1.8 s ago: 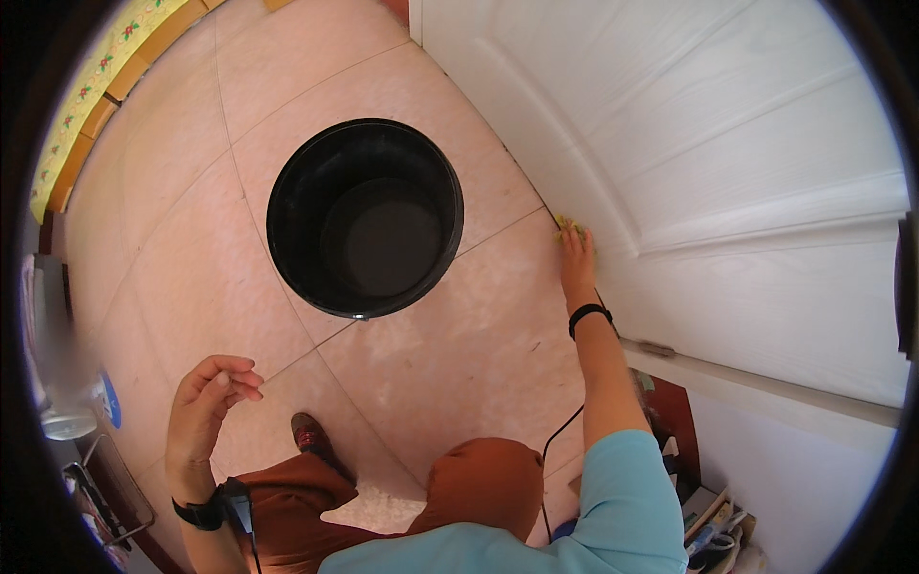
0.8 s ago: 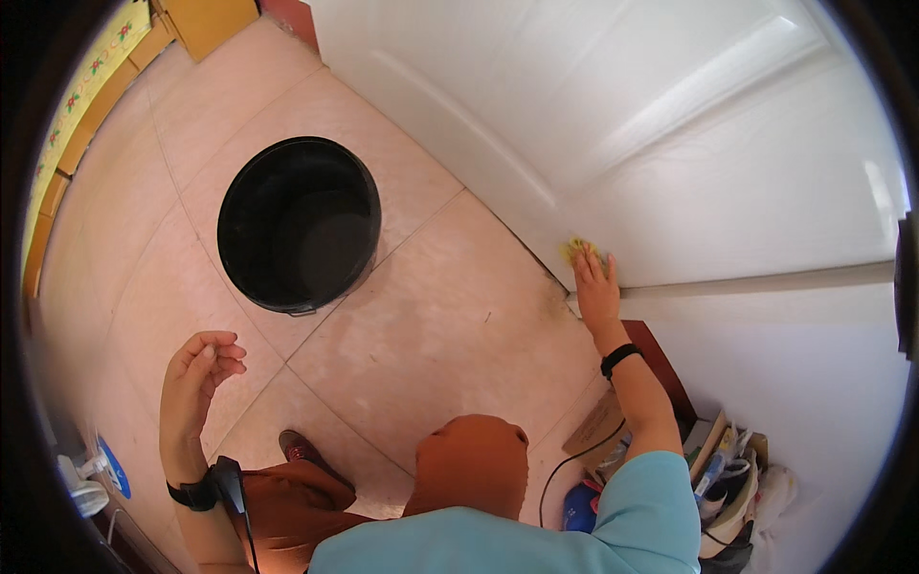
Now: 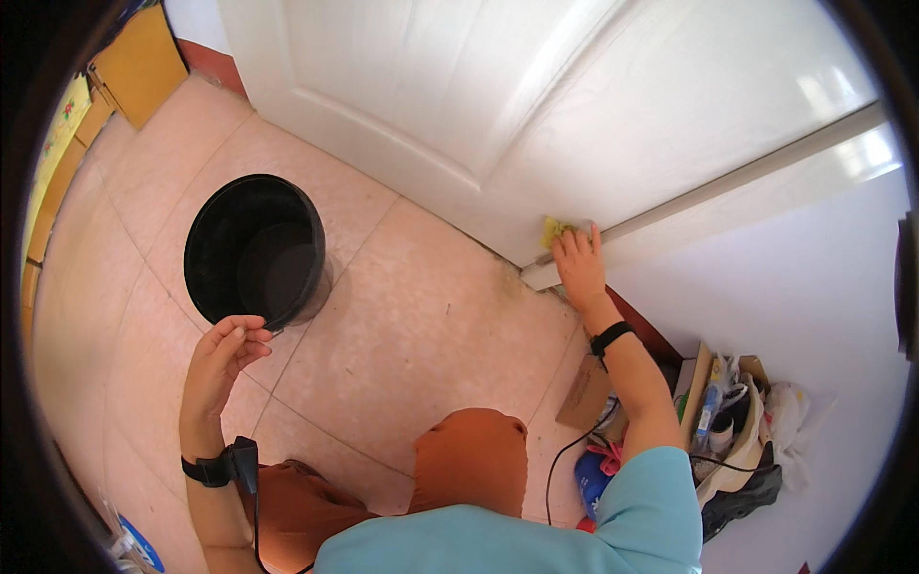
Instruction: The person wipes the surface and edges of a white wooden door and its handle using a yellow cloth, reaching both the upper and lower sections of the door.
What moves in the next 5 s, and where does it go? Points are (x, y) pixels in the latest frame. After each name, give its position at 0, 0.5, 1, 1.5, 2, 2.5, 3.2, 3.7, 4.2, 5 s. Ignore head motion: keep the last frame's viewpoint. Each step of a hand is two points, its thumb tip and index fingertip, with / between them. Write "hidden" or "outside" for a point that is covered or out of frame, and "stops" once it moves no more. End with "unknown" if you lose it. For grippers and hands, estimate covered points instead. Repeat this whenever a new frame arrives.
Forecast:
yellow cloth: (556, 231) (544, 250) (514, 262) (590, 247) (574, 258) (627, 183) (573, 225) (641, 185) (742, 214) (569, 234)
right hand: (560, 259)/(558, 240) (525, 270)/(527, 259) (508, 282)/(510, 274) (593, 271)/(589, 254) (574, 278)/(573, 269) (613, 217)/(614, 201) (560, 244)/(563, 237) (635, 214)/(635, 198) (701, 218)/(720, 201) (561, 262)/(564, 231)

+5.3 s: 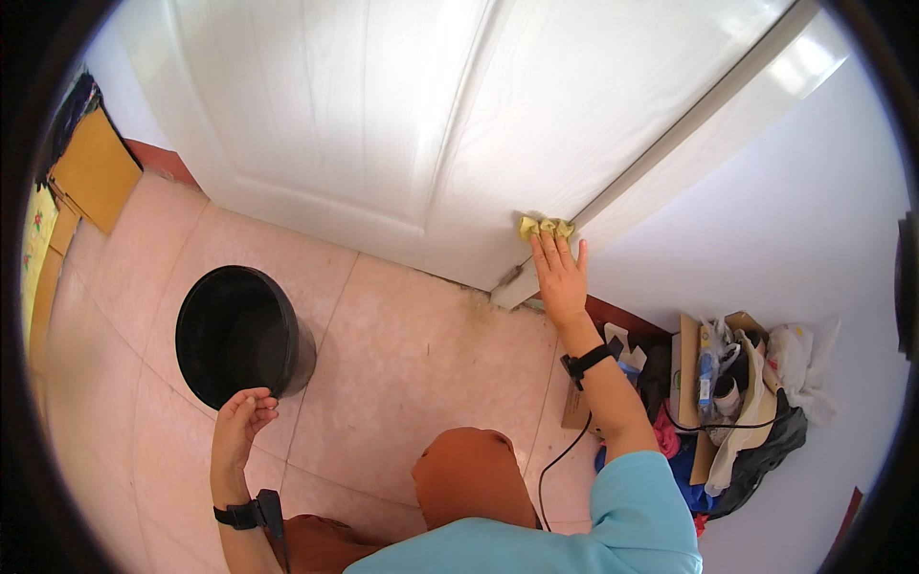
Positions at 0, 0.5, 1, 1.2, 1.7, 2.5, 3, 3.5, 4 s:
yellow cloth: (546, 228) (516, 269) (528, 302) (527, 315) (515, 301) (508, 315) (573, 261) (542, 289) (691, 139)
left hand: (251, 394)/(265, 393) (249, 397)/(263, 395) (252, 396)/(266, 395) (252, 395)/(265, 395) (248, 401)/(260, 401) (242, 408)/(254, 407) (248, 394)/(262, 394) (243, 398)/(256, 396) (255, 387)/(268, 386)
right hand: (540, 268)/(535, 239) (508, 294)/(505, 277) (530, 320)/(523, 310) (533, 324)/(532, 314) (518, 299)/(524, 299) (519, 310)/(516, 305) (581, 259)/(578, 248) (554, 284)/(549, 276) (670, 174)/(681, 157)

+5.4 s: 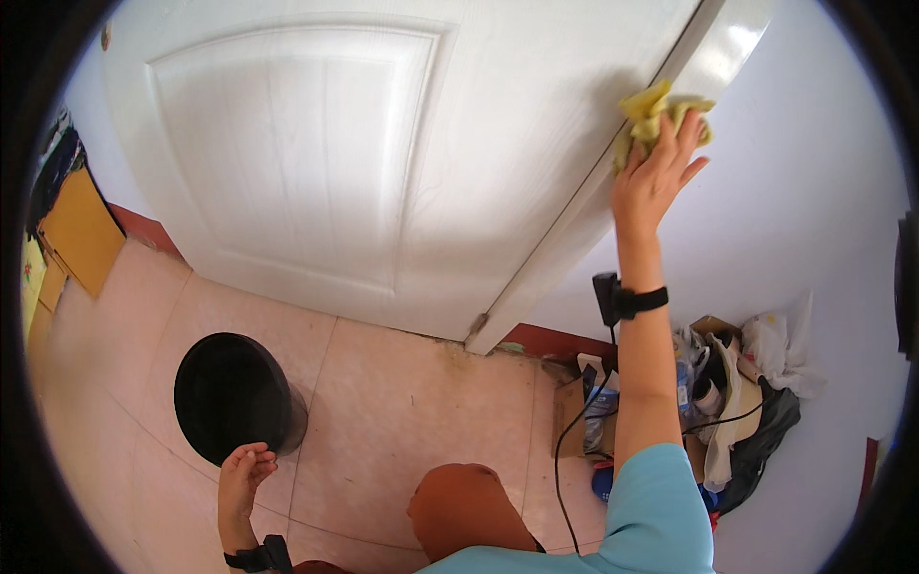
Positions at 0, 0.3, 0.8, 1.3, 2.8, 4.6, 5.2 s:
yellow cloth: (659, 116) (573, 205) (611, 94) (611, 83) (300, 403) hidden hidden
left hand: (249, 449)/(261, 446) (252, 447)/(264, 445) (252, 446)/(264, 443) (251, 446)/(262, 445) (332, 479)/(347, 469) unknown
right hand: (631, 151)/(650, 118) (572, 225)/(570, 201) (602, 133)/(610, 96) (601, 116)/(615, 85) (315, 408)/(294, 387) (140, 369)/(148, 371) (127, 289)/(143, 300)

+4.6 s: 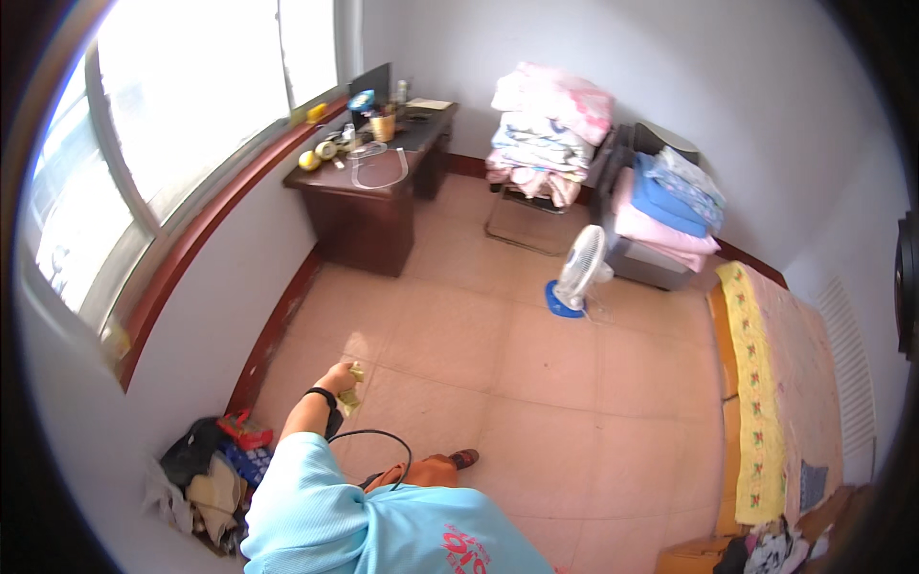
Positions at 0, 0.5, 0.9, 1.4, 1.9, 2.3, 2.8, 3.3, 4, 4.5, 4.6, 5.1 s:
yellow cloth: (350, 390) (509, 333) (640, 419) (696, 464) (720, 518) (682, 544) (666, 516) (665, 495) (657, 525) (642, 554) (650, 563) (685, 552)
black plastic bucket: (486, 573) (486, 573) (486, 573) (486, 573) (486, 573) (486, 573) (486, 573) (472, 566) outside outside outside outside
left hand: (356, 376)/(356, 374) (528, 336)/(530, 333) (660, 430)/(650, 433) (706, 478)/(698, 481) (715, 535)/(706, 542) (670, 556)/(661, 555) (652, 529)/(647, 526) (651, 509)/(648, 506) (641, 540)/(636, 538) outside outside (678, 572)/(675, 572)
right hand: (556, 564)/(552, 564) outside outside outside outside (487, 528)/(487, 524) (530, 560)/(525, 563) (517, 559)/(510, 561) (515, 570)/(508, 566) (616, 569)/outside (634, 573)/outside unknown

